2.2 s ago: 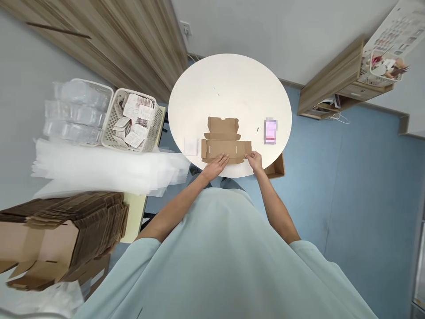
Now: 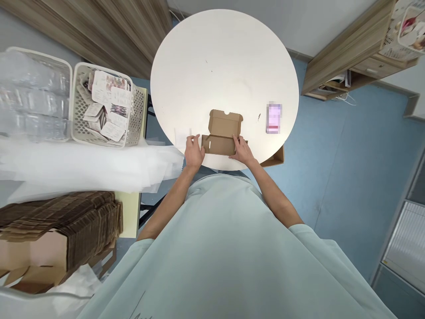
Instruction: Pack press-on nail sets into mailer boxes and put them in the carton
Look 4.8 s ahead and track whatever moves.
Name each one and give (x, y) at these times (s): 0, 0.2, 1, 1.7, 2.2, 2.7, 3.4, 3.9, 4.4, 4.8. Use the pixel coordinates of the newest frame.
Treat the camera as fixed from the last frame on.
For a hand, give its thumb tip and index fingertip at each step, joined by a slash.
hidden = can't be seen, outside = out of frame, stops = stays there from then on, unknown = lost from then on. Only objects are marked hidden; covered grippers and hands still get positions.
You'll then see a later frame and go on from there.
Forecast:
white foam-wrapped nail set: (183, 137) (183, 137) (183, 137) (183, 137) (183, 137) (198, 142) (225, 150) (226, 150) (226, 144) (226, 144)
left hand: (202, 147)/(200, 135) (201, 147)/(202, 145) (208, 149)/(209, 149) stops
right hand: (228, 158)/(232, 134) (228, 157)/(232, 133) (227, 156)/(232, 136) (234, 147)/(235, 149) (237, 148)/(236, 151) stops

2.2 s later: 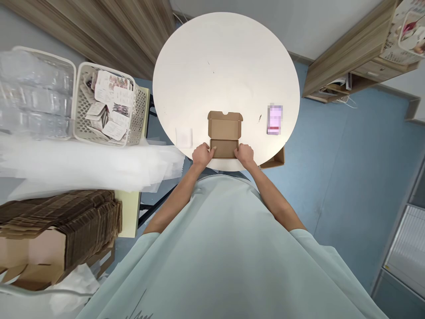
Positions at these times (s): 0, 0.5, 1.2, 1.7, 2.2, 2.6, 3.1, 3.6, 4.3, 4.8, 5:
brown cardboard mailer box: (224, 136) (225, 137) (224, 136) (223, 136) (224, 137) (226, 132) (227, 140) (227, 142) (226, 143) (228, 146) (229, 146)
white foam-wrapped nail set: (184, 137) (199, 142) (226, 151) (227, 151) (227, 144) (227, 144) (227, 144) hidden hidden hidden hidden

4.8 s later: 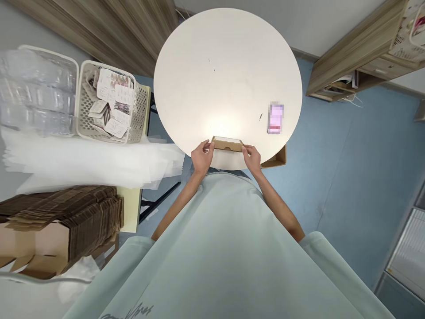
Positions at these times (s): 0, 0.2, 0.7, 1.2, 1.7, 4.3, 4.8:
brown cardboard mailer box: (227, 144) (228, 145) (228, 143) (228, 145) (235, 165) (283, 138) (281, 139)
left hand: (213, 143)/(210, 141) (214, 142)/(212, 139) (215, 141)/(214, 137) (217, 144)/(213, 140) (227, 172)/(224, 166) (284, 141)/(281, 140) (280, 140)/(282, 142)
right hand: (241, 146)/(239, 150) (242, 144)/(241, 147) (243, 141)/(240, 139) (243, 145)/(240, 142) (247, 172)/(247, 169) unknown

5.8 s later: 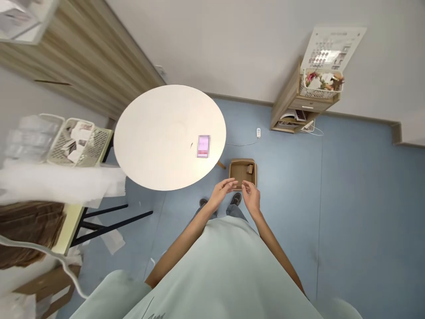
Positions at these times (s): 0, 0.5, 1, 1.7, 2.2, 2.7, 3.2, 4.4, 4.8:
card of pink press-on nails: hidden hidden hidden hidden hidden hidden (36, 150) (53, 158) (28, 162)
left hand: (234, 182)/(235, 180) (147, 206)/(156, 196) (55, 236)/(59, 221) outside (64, 155)/(67, 149) (77, 154)/(83, 151) (43, 148)/(46, 147) (33, 152)/(57, 154) outside/(47, 149)
right hand: (242, 185)/(240, 183) (182, 205)/(184, 195) (101, 223)/(111, 211) (28, 188)/(41, 183) (8, 175)/(30, 170) (14, 177)/(40, 173) (39, 175)/(51, 171) (48, 162)/(74, 165) (21, 164)/(56, 172)

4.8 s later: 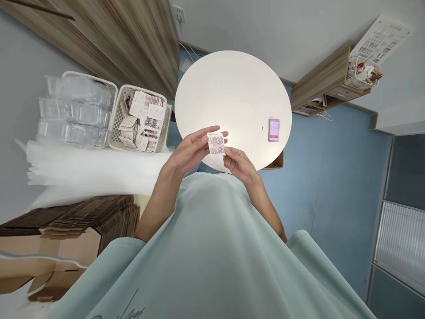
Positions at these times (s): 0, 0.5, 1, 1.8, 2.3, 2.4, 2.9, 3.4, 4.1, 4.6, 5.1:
card of pink press-on nails: (216, 144) (216, 142) (219, 144) (217, 147) (219, 143) (219, 144) (217, 145) (219, 148) (219, 148) (222, 149) (209, 150)
left hand: (211, 135)/(220, 130) (217, 139)/(212, 126) (211, 137)/(205, 127) (213, 145)/(219, 132) (215, 143)/(211, 129) (211, 140)/(207, 129) (212, 139)/(205, 128) (208, 135)/(208, 141) (220, 148)/(214, 139) (218, 152)/(211, 144) (203, 151)/(197, 143)
right hand: (224, 146)/(222, 154) (215, 154)/(218, 157) (229, 149)/(229, 156) (225, 153)/(226, 159) (224, 154)/(223, 158) (228, 151)/(227, 157) (229, 145)/(227, 148) (233, 150)/(228, 151) (216, 157)/(218, 139) (220, 162)/(231, 129) (203, 160)/(203, 129)

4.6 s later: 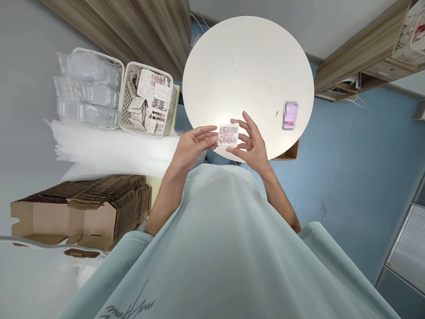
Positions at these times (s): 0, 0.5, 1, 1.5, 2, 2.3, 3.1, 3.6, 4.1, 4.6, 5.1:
card of pink press-on nails: (228, 135) (215, 135) (207, 135) (208, 132) (208, 132) (208, 132) (208, 132) hidden hidden hidden hidden
clear plastic nail case: hidden hidden hidden (80, 114) (89, 114) (94, 120) (168, 121) (225, 132) (228, 138) (224, 141) (212, 140)
left hand: (221, 136)/(216, 128) (206, 135)/(201, 126) (184, 130)/(183, 127) (138, 127)/(136, 121) (111, 117)/(94, 106) (111, 123)/(101, 115) (170, 124)/(164, 110) (227, 146)/(219, 116) (232, 151)/(219, 117) (225, 149)/(217, 118) (210, 147)/(209, 115)
right hand: (223, 148)/(238, 110) (207, 145)/(207, 110) (201, 139)/(193, 113) (188, 136)/(183, 110) (168, 133)/(164, 106) (167, 133)/(164, 108) (180, 147)/(178, 108) (218, 147)/(235, 110) (223, 153)/(229, 119) (224, 154)/(223, 127) (219, 154)/(223, 137)

